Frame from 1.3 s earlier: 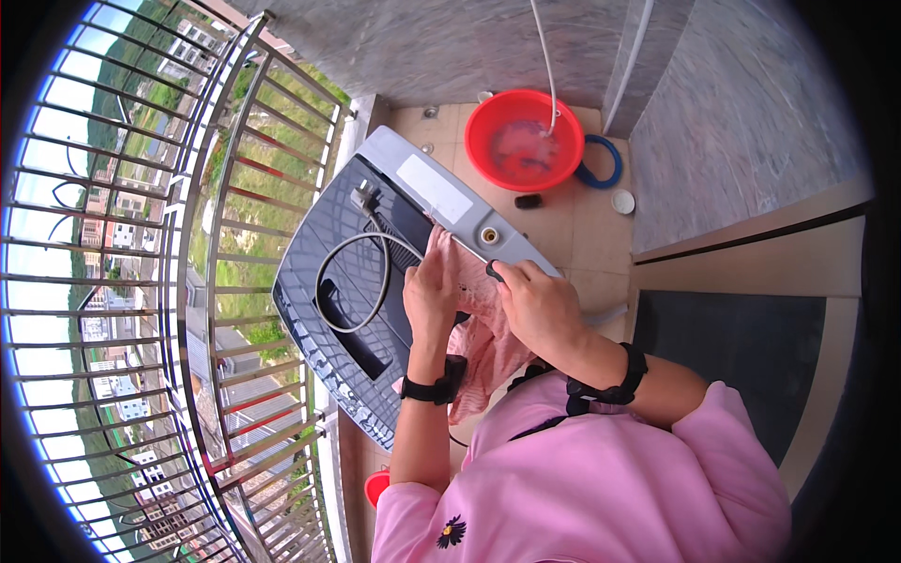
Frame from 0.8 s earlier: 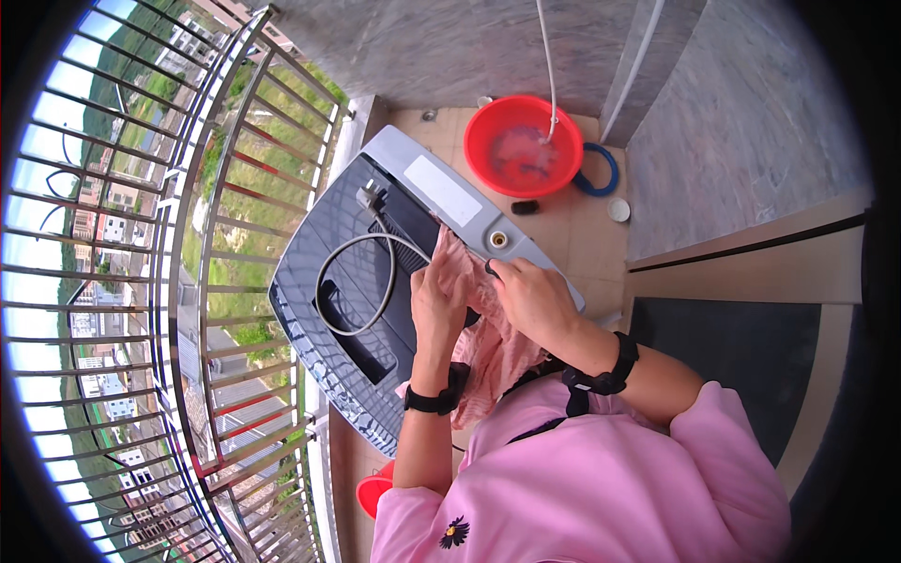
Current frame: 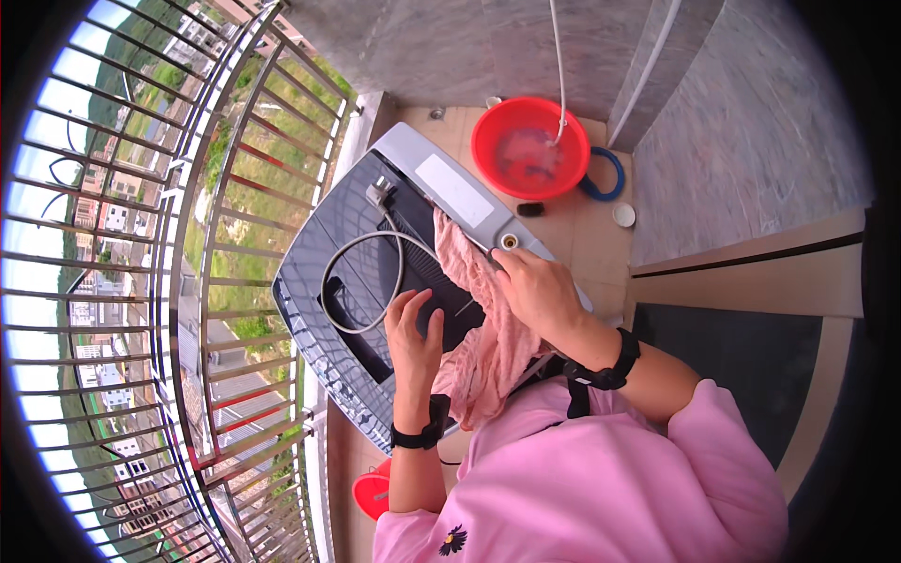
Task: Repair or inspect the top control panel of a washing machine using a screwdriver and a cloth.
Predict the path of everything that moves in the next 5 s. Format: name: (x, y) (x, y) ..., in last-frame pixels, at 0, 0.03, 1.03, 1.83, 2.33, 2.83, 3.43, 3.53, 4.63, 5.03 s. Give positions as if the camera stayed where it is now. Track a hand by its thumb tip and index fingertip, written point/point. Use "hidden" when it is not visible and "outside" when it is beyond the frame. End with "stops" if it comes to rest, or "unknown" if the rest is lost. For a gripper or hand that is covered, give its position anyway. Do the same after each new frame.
pink cloth: (493, 331) (492, 330) (461, 300) (459, 299) (464, 312) (488, 320) (490, 343) (491, 342) (469, 348) (469, 355)
black-handled screwdriver: (494, 259) (494, 258) (426, 192) (445, 209) (487, 256) (596, 282) (564, 303) (558, 300) (538, 299) (518, 287)
left hand: (433, 315)/(424, 296) (431, 319)/(421, 300) (421, 367)/(387, 353) (417, 366)/(385, 354) (444, 232)/(425, 200) (518, 310)/(511, 306) (544, 329)/(534, 316) (539, 327)/(530, 309) (528, 319)/(517, 296) (513, 322)/(498, 294)
right hand: (504, 278)/(501, 257) (503, 277)/(500, 255) (430, 208)/(432, 204) (456, 235)/(452, 220) (501, 283)/(499, 270) (611, 309)/(606, 283) (579, 320)/(573, 300) (573, 321)/(566, 302) (551, 327)/(548, 304) (528, 317)/(526, 296)

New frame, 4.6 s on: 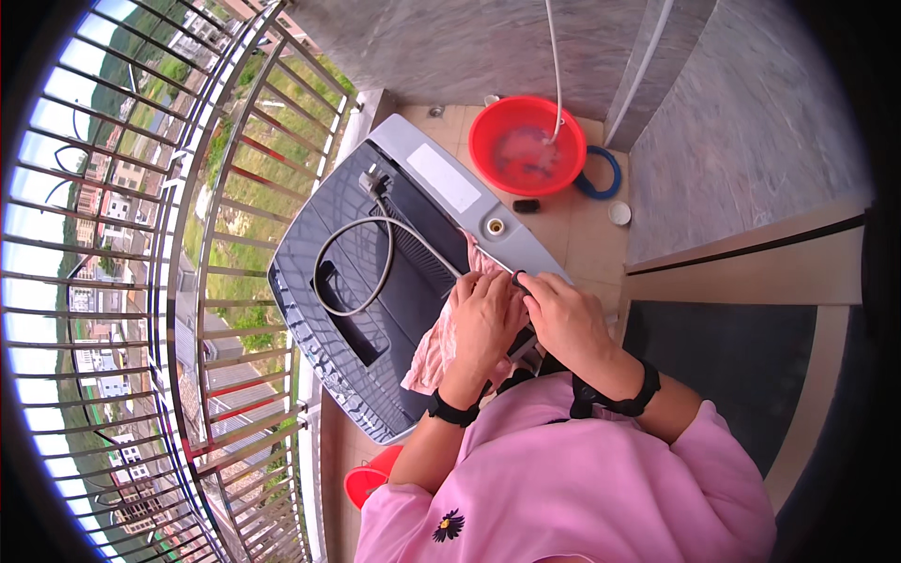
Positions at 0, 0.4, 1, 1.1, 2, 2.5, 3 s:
pink cloth: (450, 327) (451, 333) (471, 317) (470, 319) (446, 282) (452, 285) (497, 327)
black-handled screwdriver: (517, 276) (500, 267) (457, 222) (449, 215) (420, 183) (425, 190) (485, 246)
left hand: (510, 299)/(499, 276) (494, 302)/(480, 273) (480, 314)/(446, 273) (461, 324)/(425, 284) (441, 327)/(407, 296) (457, 331)/(432, 296) (485, 384)/(489, 368)
right hand: (530, 304)/(526, 281) (510, 297)/(507, 276) (461, 248)/(462, 235) (451, 236)/(454, 227) (420, 202)/(420, 187) (425, 211)/(427, 200) (491, 275)/(490, 257)

